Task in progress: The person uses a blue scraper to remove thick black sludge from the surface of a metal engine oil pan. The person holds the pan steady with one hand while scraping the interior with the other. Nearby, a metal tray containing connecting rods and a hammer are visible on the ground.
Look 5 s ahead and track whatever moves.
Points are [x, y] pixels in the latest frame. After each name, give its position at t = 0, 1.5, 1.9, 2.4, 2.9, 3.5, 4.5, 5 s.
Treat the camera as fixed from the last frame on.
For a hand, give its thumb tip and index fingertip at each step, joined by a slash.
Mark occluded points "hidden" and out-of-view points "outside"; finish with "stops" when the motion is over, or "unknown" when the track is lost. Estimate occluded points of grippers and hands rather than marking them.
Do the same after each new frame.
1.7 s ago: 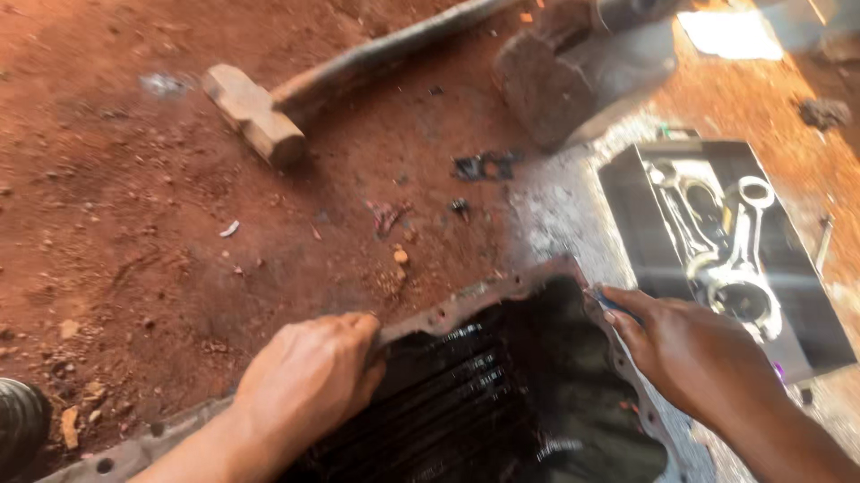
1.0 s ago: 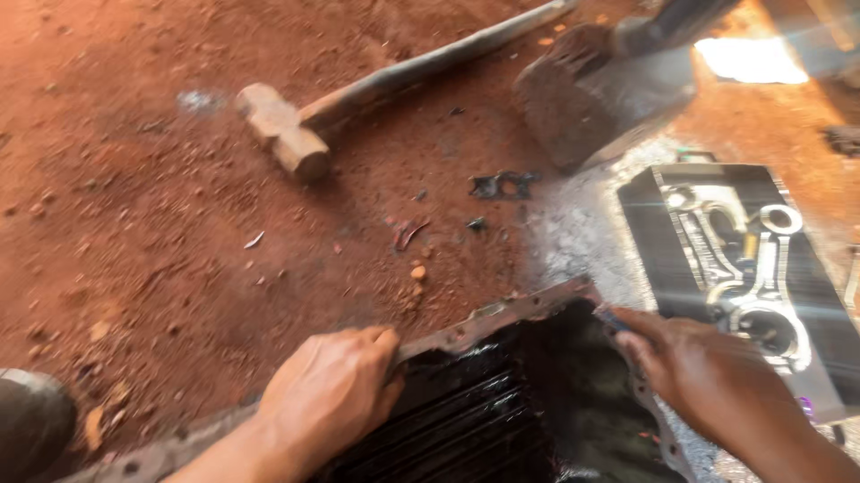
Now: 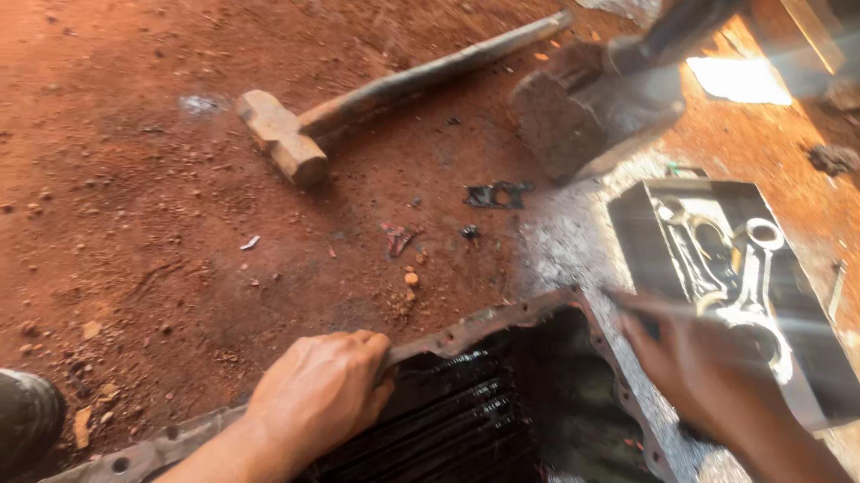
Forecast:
blue flat scraper blade: [642, 319] [471, 416] [463, 415] [606, 305] [599, 294] [586, 264] [556, 357] [474, 424]
left hand: [389, 379]/[369, 369] [389, 378]/[363, 370] [394, 378]/[369, 370] [391, 382]/[368, 374] [361, 405]/[320, 370] [360, 409]/[321, 374] stops
right hand: [618, 328]/[617, 298] [499, 437]/[516, 427] [450, 443]/[465, 453] [575, 336]/[581, 327] [539, 318]/[550, 331] [535, 298]/[547, 306] [514, 338]/[523, 336] [495, 376]/[485, 359]

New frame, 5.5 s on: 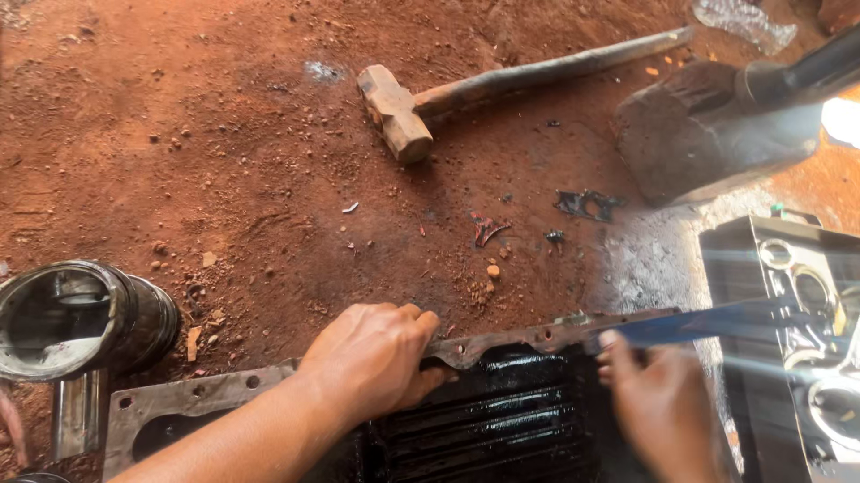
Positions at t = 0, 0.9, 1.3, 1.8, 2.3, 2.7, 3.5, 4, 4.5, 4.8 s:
blue flat scraper blade: [699, 323] [660, 316] [692, 310] [728, 308] [774, 299] [761, 309] [774, 296] [837, 379] [848, 437] [792, 393]
left hand: [440, 377]/[410, 349] [445, 377]/[416, 347] [444, 375]/[413, 334] [441, 375]/[415, 336] [437, 375]/[411, 334] [436, 374]/[409, 335] [435, 367]/[407, 331] [423, 379]/[396, 341] [428, 379]/[390, 338] [431, 375]/[391, 335]
right hand: [608, 335]/[606, 357] [564, 333]/[565, 358] [592, 334]/[620, 369] [660, 323]/[655, 351] [667, 312]/[665, 354] [672, 316]/[672, 360] [661, 312]/[674, 328] [769, 368]/[772, 376] [803, 414]/[775, 366] [750, 379]/[726, 371]

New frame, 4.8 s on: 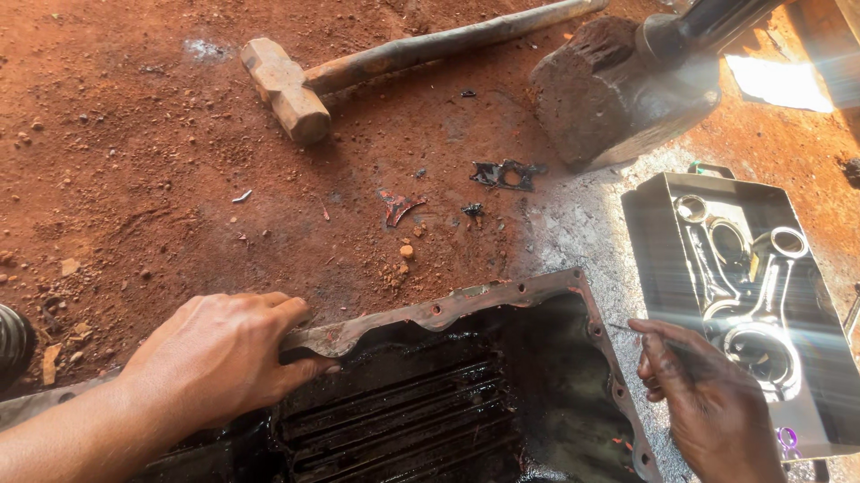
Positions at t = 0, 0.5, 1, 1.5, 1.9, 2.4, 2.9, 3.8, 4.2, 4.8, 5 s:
blue flat scraper blade: [692, 353] [697, 335] [685, 384] [693, 373] [677, 378] [682, 371] [689, 394] [676, 331] [674, 337] [665, 345] [659, 346]
left hand: [326, 370]/[285, 331] [322, 371]/[283, 338] [320, 368]/[280, 331] [324, 370]/[287, 334] [318, 371]/[289, 329] [316, 362]/[291, 319] [331, 366]/[312, 306] [319, 354]/[298, 303] [325, 363]/[297, 317] [327, 364]/[304, 319] [326, 372]/[299, 330]
right hand: [654, 343]/[637, 337] [634, 341]/[632, 334] [620, 349]/[620, 327] [633, 343]/[635, 334] [613, 349]/[617, 324] [621, 337]/[627, 321] [633, 351]/[642, 343] [617, 304]/[623, 290] [609, 303]/[615, 291] [604, 316]/[607, 305] [602, 321]/[606, 310]

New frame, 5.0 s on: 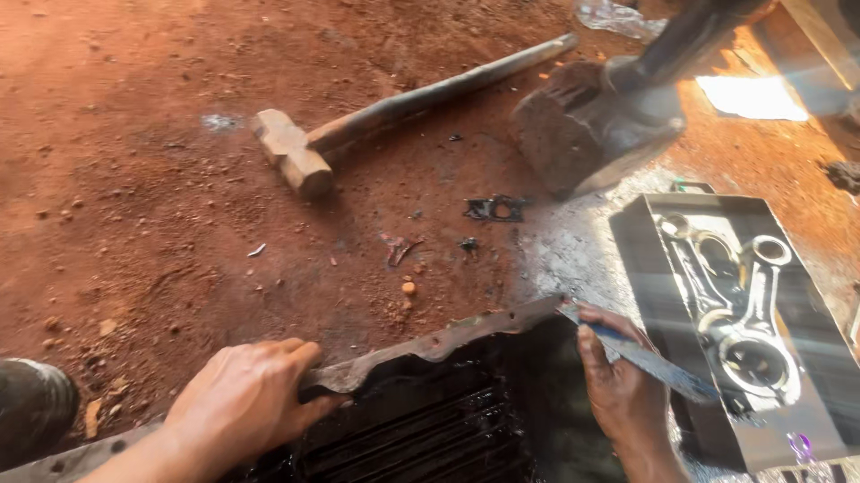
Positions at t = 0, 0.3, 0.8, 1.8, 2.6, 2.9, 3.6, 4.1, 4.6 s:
blue flat scraper blade: [642, 357] [644, 357] [645, 352] [659, 299] [649, 304] [652, 293] [635, 293] [682, 287] [688, 330]
right hand: [587, 337]/[591, 326] [582, 338]/[583, 326] [580, 333]/[580, 325] [589, 306]/[590, 332] [585, 306]/[596, 318] [585, 294]/[618, 328] [578, 297]/[630, 321] [597, 292]/[607, 314] [619, 326]/[628, 317]

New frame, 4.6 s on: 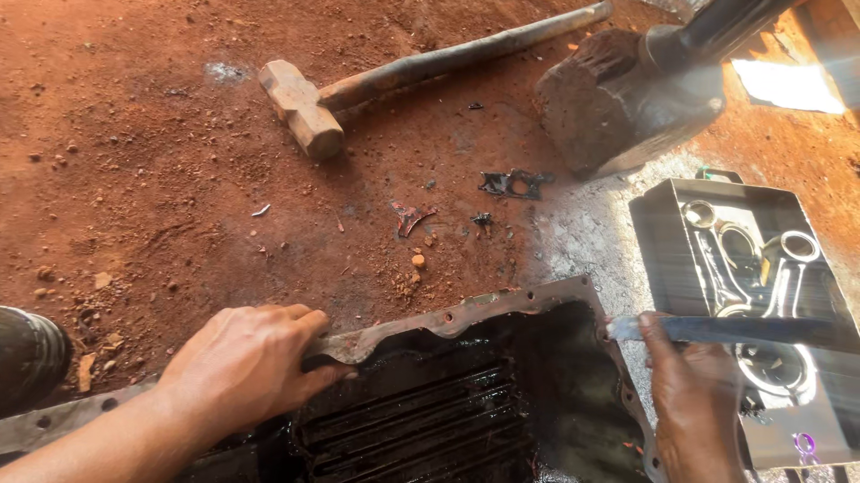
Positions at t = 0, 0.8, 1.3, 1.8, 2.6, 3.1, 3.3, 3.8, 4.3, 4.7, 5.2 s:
blue flat scraper blade: [719, 329] [705, 341] [688, 353] [691, 390] [556, 441] [512, 433] [544, 417] [519, 417] [543, 410] [544, 395] [528, 428]
right hand: [645, 320]/[653, 311] [630, 332]/[643, 321] [619, 348]/[618, 356] [653, 383]/[625, 377] [553, 444]/[557, 422] [511, 450]/[515, 419] [540, 423]/[547, 402] [524, 434]/[521, 396] [536, 413]/[549, 424] [536, 392]/[543, 360] [509, 420]/[515, 398]

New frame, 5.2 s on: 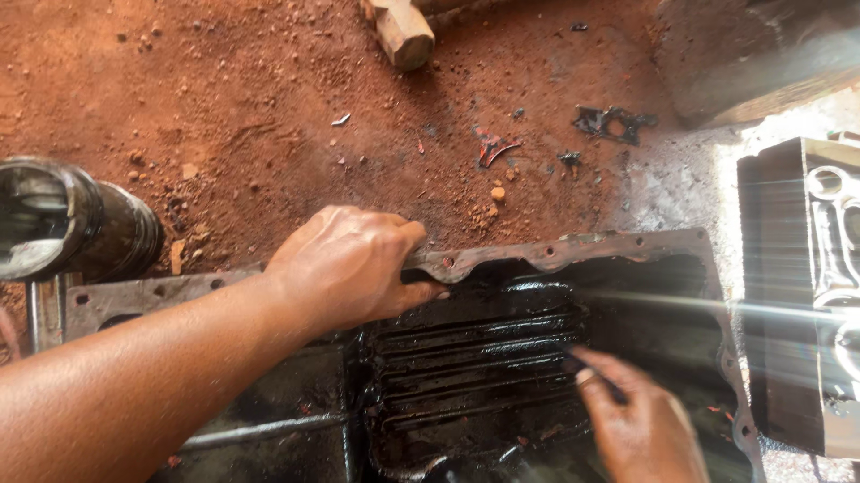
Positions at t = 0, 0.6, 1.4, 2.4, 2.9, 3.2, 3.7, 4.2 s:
blue flat scraper blade: [598, 381] [588, 390] [603, 368] [611, 365] [606, 376] [499, 418] [548, 442] [598, 449]
right hand: [581, 370]/[585, 351] [572, 385]/[574, 368] [581, 363]/[580, 334] [591, 368]/[598, 335] [581, 378]/[589, 343] [493, 419]/[489, 387] [544, 449]/[536, 419] [587, 456]/[587, 426]

